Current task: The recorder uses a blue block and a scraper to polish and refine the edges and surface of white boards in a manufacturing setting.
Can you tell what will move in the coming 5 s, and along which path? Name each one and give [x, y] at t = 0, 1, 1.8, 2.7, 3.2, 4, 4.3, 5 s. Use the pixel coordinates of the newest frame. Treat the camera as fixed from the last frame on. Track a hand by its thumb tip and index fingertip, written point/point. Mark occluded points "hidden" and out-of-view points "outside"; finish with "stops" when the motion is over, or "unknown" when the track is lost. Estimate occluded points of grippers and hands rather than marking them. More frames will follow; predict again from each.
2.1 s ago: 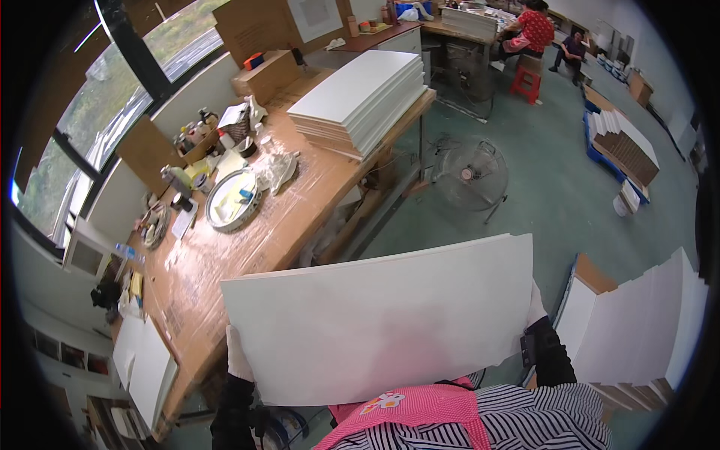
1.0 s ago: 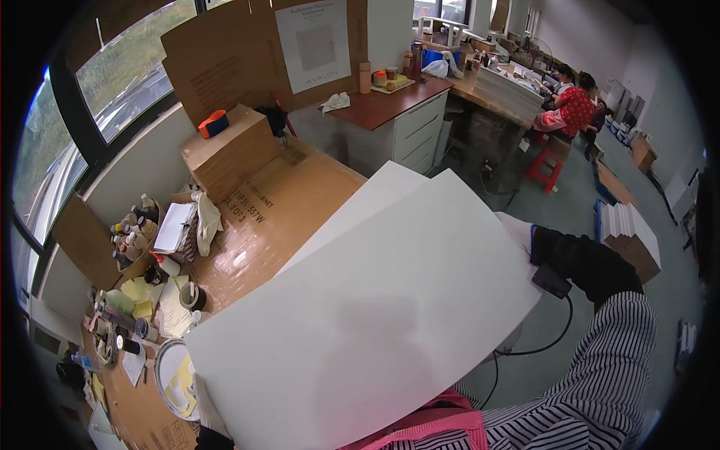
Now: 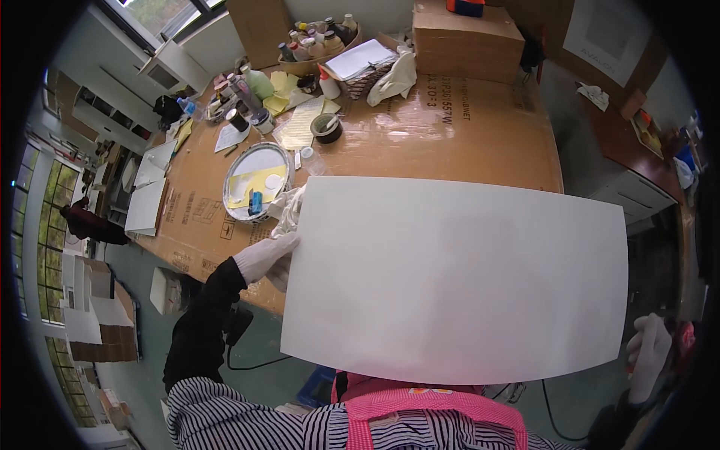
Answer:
large white board: [461, 279] [355, 265] [355, 265] [406, 279] [426, 264] [437, 282] [449, 284] [480, 277]
black-handled scraper blade: [248, 203] [248, 203] [222, 199] [485, 186] [514, 193] [556, 204] [535, 205] [536, 240]
crumpled white cloth: [288, 211] [287, 239] stops
left hand: [296, 232]/[299, 264] [297, 245]/[292, 229] [223, 198]/[228, 201] [346, 330]/[353, 295] [339, 321]/[349, 288] [320, 320]/[341, 289] [334, 323]/[349, 282] [326, 321]/[342, 282]
right hand: [647, 318]/[636, 326] [384, 391]/[400, 380] [372, 344]/[373, 335] [488, 193]/[496, 181] [314, 192]/[319, 178] [537, 229]/[541, 227] [537, 224]/[539, 202] [602, 208]/[600, 211]

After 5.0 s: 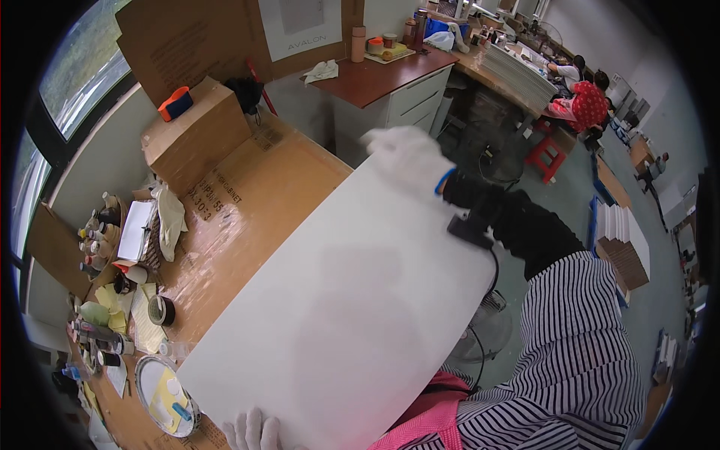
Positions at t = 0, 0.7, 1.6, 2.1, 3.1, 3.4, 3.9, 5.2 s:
large white board: [343, 315] [370, 290] [371, 310] [317, 366] [453, 275] stops
black-handled scraper blade: [351, 241] [372, 261] [473, 232] hidden hidden [340, 363] outside [406, 240]
left hand: [298, 449]/[271, 420] [300, 448]/[268, 418] outside/[261, 418] outside/[193, 430] outside/[182, 445] outside/[187, 449] outside/[198, 439] unknown
right hand: [379, 157]/[382, 158] [424, 236]/[411, 221] [485, 250]/[479, 230] [355, 433]/[327, 416] outside/[298, 449] [331, 410]/[316, 394] outside [404, 276]/[408, 277]

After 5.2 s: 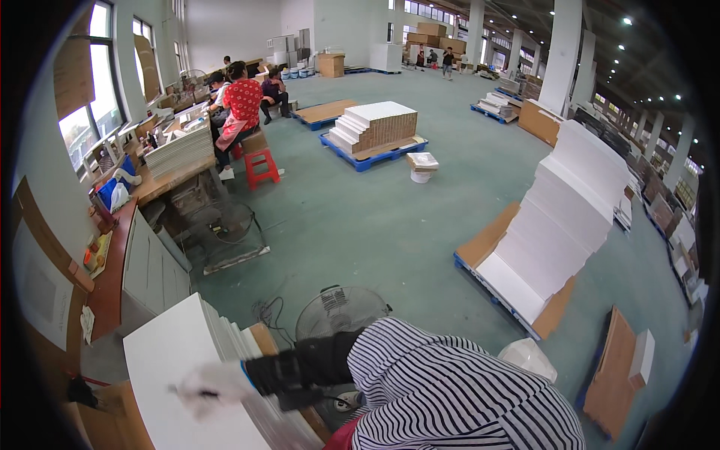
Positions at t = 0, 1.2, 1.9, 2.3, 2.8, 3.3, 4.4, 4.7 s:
black-handled scraper blade: [177, 390] [158, 369] [156, 367] [155, 368] [156, 375] [154, 374] [127, 364] [122, 361]
right hand: [197, 408]/[204, 404] [158, 369]/[176, 378] [162, 366]/[171, 374] [163, 367]/[170, 375] [164, 373]/[172, 381] [163, 372]/[170, 378] outside [122, 364]/[131, 361]

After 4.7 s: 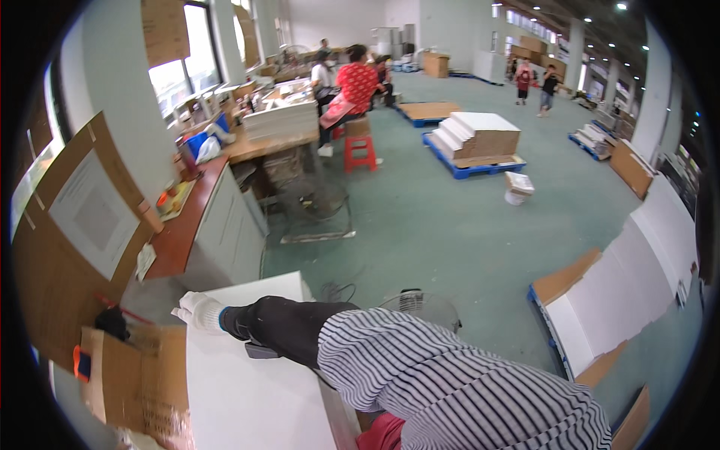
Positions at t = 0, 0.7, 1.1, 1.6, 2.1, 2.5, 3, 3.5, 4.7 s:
large white board: [253, 399] [253, 399] [253, 399] [253, 399] [253, 399] [305, 395] [351, 423] outside outside
black-handled scraper blade: [178, 313] [233, 288] [228, 289] [229, 292] [230, 297] [244, 305] [302, 339] hidden hidden
left hand: outside/[285, 446] outside/[269, 436] outside/[267, 434] outside/[266, 433] outside/[267, 440] outside/[271, 446] outside unknown
right hand: [178, 316]/[189, 314] [243, 292]/[247, 279] [237, 295]/[243, 288] [237, 294]/[243, 288] [239, 299]/[246, 294] [252, 314]/[262, 305] [312, 341]/[326, 340] [254, 280]/[250, 277] [259, 227]/[238, 227]

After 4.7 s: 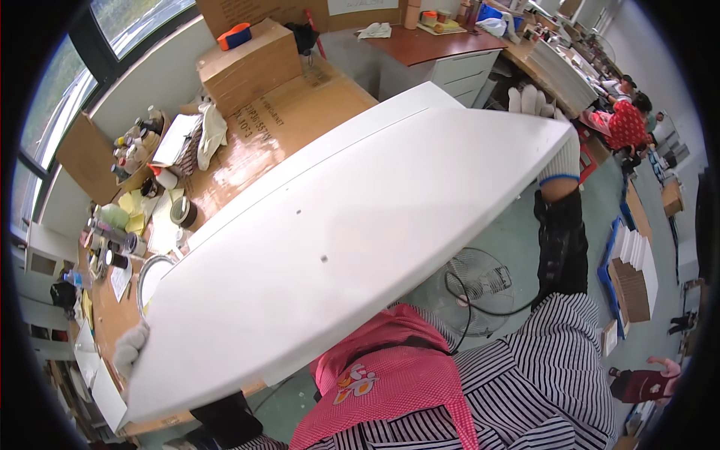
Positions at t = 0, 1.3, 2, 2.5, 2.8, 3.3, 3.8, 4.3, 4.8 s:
large white board: [332, 247] [346, 262] [324, 262] [321, 261] [314, 269] [278, 300] [258, 317] [254, 327] [325, 262]
black-handled scraper blade: hidden [512, 196] [451, 134] [410, 101] hidden hidden hidden hidden [452, 208]
left hand: [152, 376]/[130, 372] [209, 367]/[207, 355] [221, 368]/[220, 355] [225, 364]/[228, 345] [234, 367]/[229, 346] [242, 360]/[244, 336] [213, 349]/[234, 322] [191, 358]/[225, 333] [233, 368]/[230, 337]
right hand: [541, 113]/[528, 94] [516, 211]/[516, 204] [398, 118]/[401, 117] [410, 112]/[411, 113] [394, 118]/[398, 115] [188, 291]/[187, 282] [208, 288]/[204, 280] [271, 387]/[247, 386] [465, 220]/[460, 202]

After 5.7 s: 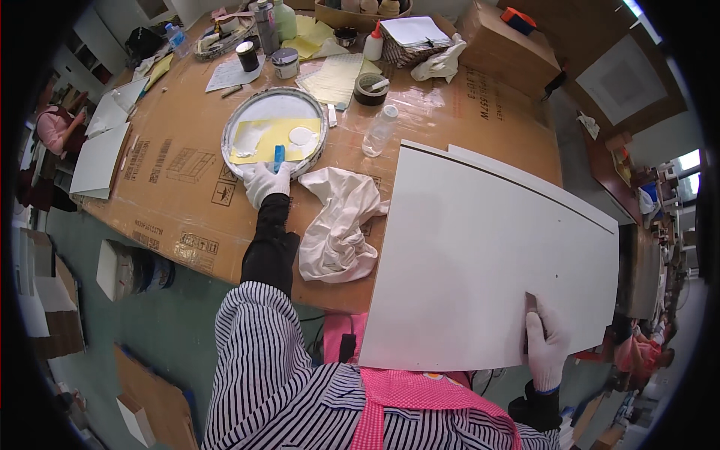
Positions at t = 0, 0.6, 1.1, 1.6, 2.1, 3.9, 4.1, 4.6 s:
large white board: [506, 264] [506, 264] [506, 264] [489, 262] [482, 272] [490, 272] stops
blue polishing block: [278, 159] [500, 280] [632, 260] [617, 224] [623, 220] [613, 230] stops
left hand: [286, 166]/[261, 167] [451, 266]/[498, 213] [565, 248]/[592, 216] [492, 193]/[493, 164] [488, 208]/[492, 168] [503, 215]/[495, 168] stops
right hand: [533, 317]/[537, 292] [582, 274]/[569, 249] [648, 265]/[636, 249] [625, 226]/[615, 220] [635, 220]/[628, 213] [615, 233]/[616, 225] stops

